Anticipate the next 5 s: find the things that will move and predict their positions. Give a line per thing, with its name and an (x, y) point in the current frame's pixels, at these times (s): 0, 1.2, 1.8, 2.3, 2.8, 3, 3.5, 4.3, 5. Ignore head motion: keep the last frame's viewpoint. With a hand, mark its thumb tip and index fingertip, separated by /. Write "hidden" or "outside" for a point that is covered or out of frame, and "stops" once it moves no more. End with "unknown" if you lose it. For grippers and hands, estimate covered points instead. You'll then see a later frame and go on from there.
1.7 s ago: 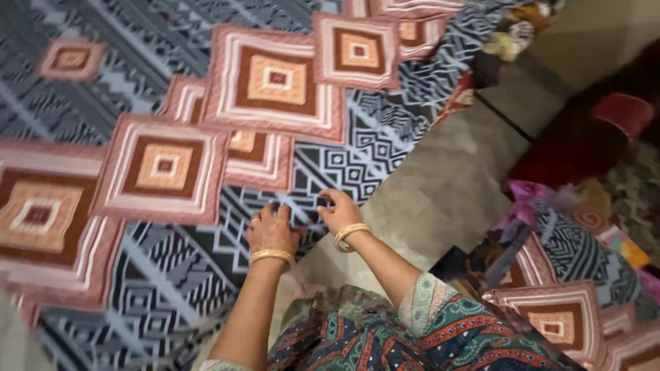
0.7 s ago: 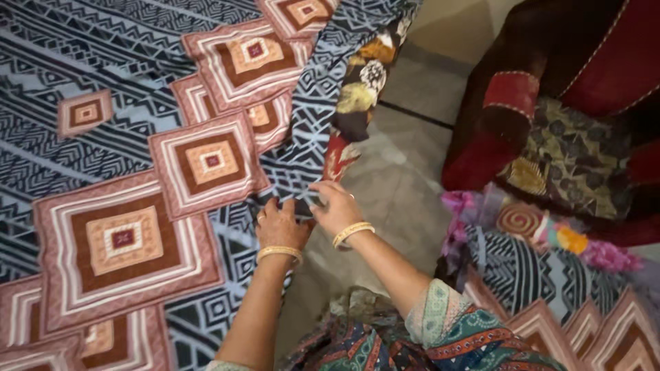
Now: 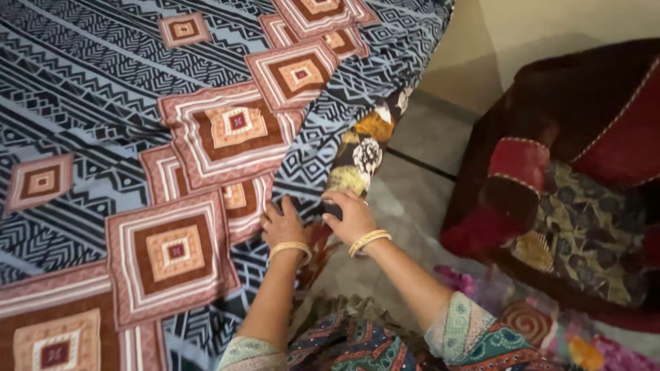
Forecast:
blue and black patterned bedsheet with pink squares: (180, 155) (190, 135) (209, 143) (241, 134) (230, 140) (236, 124) (236, 124) (253, 101) (240, 118)
left hand: (319, 225)/(286, 197) (345, 162)/(306, 133) (366, 168)/(350, 153) (418, 161)/(392, 144) (386, 128)/(363, 119) (358, 115)/(334, 108) (335, 69)/(315, 88) (312, 46)/(302, 56) (279, 34)/(276, 38)
right hand: (326, 217)/(325, 197) (331, 87)/(323, 89) (394, 94)/(396, 87) (454, 51)/(463, 24) (406, 91)/(403, 82) (385, 81)/(381, 73) (364, 83)/(352, 69) (329, 30)/(318, 20) outside/(298, 0)

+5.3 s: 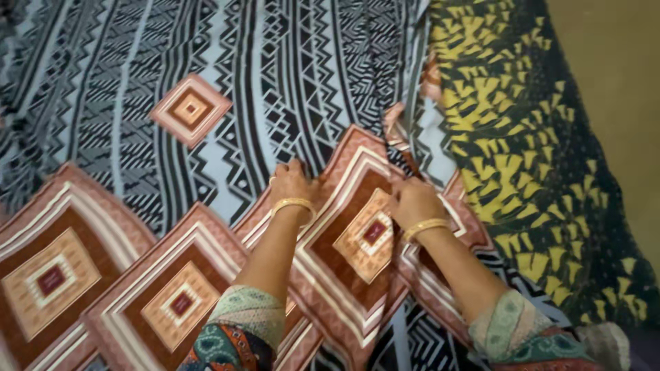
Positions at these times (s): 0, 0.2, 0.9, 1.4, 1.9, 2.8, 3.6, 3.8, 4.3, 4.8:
blue and black patterned bedsheet with pink squares: (232, 180) (238, 161) (253, 142) (243, 152) (258, 147) (311, 153) (339, 173) (334, 173) (326, 219) (314, 235)
left hand: (321, 181)/(297, 168) (345, 154)/(307, 145) (312, 129)/(306, 132) (330, 111)/(330, 120) (370, 124)/(338, 119) (447, 241)/(434, 189) (462, 308)/(442, 249) (466, 299)/(441, 245) (550, 340)/(511, 292) outside/(572, 319)
right hand: (392, 197)/(398, 196) (389, 164)/(406, 140) (412, 109)/(423, 104) (428, 90)/(432, 80) (444, 108)/(447, 90) (517, 197)/(515, 170) (484, 310)/(498, 297) (477, 304)/(487, 294) (610, 351)/(622, 321) outside

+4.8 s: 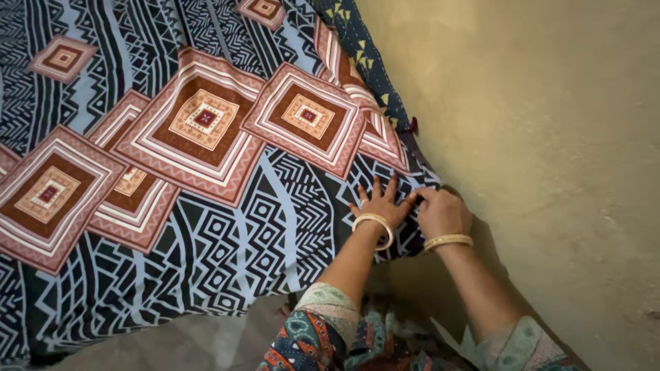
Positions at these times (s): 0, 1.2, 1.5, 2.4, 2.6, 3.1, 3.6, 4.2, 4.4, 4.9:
blue and black patterned bedsheet with pink squares: (191, 170) (285, 175) (278, 182) (214, 217) (211, 221) (217, 210) (237, 198) (236, 200) (234, 198) (231, 184)
left hand: (414, 193)/(392, 173) (465, 208)/(450, 189) (442, 217)/(432, 197) (291, 274)/(292, 265) (293, 269)/(291, 257) (298, 273)/(299, 270) (316, 291)/(309, 276) (329, 251)/(328, 247) (329, 252)/(326, 250) (333, 273)/(330, 268)
right hand: (424, 198)/(417, 192) (490, 255)/(485, 237) (477, 265)/(475, 241) (393, 251)/(399, 246) (405, 252)/(411, 248) (419, 261)/(423, 256) (423, 263)/(426, 258) (434, 219)/(431, 217) (449, 228)/(444, 227) (445, 247)/(441, 240)

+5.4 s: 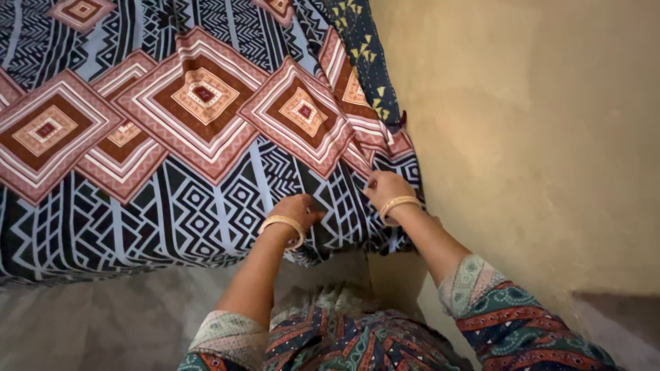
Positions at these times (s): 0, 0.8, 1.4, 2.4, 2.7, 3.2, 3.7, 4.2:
blue and black patterned bedsheet with pink squares: (196, 134) (215, 51) (253, 37) (292, 59) (305, 58) (330, 96) (351, 112) (344, 104)
left hand: (322, 216)/(312, 211) (346, 125)/(341, 121) (356, 121)/(333, 114) (402, 109)/(400, 116) (411, 116)/(415, 114) (413, 135)/(414, 140) (414, 142)/(434, 151) (419, 129)/(413, 157)
right hand: (365, 192)/(371, 183) (358, 144)/(364, 146) (355, 156)/(358, 156) (420, 171)/(426, 170) (418, 194)/(422, 181) (414, 240)/(440, 236) (444, 279)/(459, 284) (365, 232)/(388, 223)

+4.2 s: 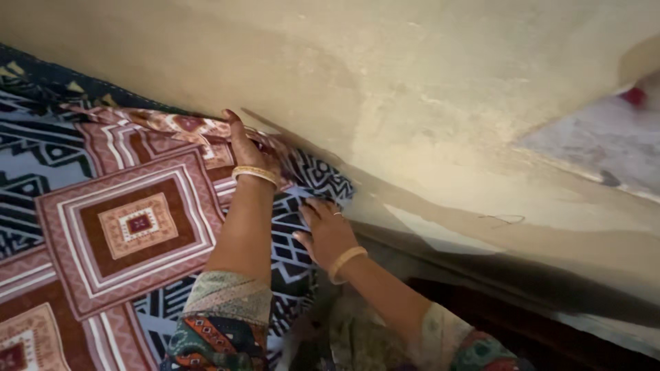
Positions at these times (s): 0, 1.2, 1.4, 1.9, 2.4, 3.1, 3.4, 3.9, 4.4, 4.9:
blue and black patterned bedsheet with pink squares: (134, 227) (103, 179) (106, 184) (67, 168) (67, 194) outside outside outside outside outside
left hand: (222, 114)/(249, 138) (232, 120)/(254, 120) (240, 128)/(264, 133) (211, 121)/(244, 112) (226, 114)/(254, 136) (71, 262)/(20, 269) outside outside outside outside
right hand: (297, 235)/(302, 207) (293, 215)/(303, 178) (294, 213)/(310, 170) (283, 208)/(292, 175) (293, 203)/(312, 163) (170, 283)/(142, 260) (132, 313)/(93, 301) (1, 193)/outside outside outside

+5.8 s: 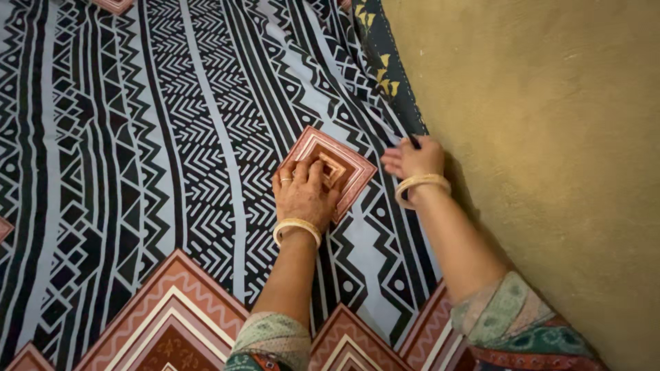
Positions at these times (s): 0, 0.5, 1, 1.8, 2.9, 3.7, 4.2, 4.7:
blue and black patterned bedsheet with pink squares: (217, 180) (219, 174) (229, 181) (316, 174) (315, 166) (403, 192) (343, 201) (377, 275)
left hand: (339, 183)/(321, 160) (339, 180)/(319, 160) (340, 181)/(320, 160) (432, 128)/(427, 128) (425, 92)/(413, 122) (443, 125)/(421, 131) (448, 180)/(449, 207) (452, 181)/(437, 189)
right hand: (403, 137)/(404, 136) (404, 144)/(412, 135) (417, 133)/(420, 126) (431, 203)/(446, 171) (388, 178)/(395, 174) (410, 279)/(458, 247) (405, 261)/(434, 231) (417, 305)/(454, 278)

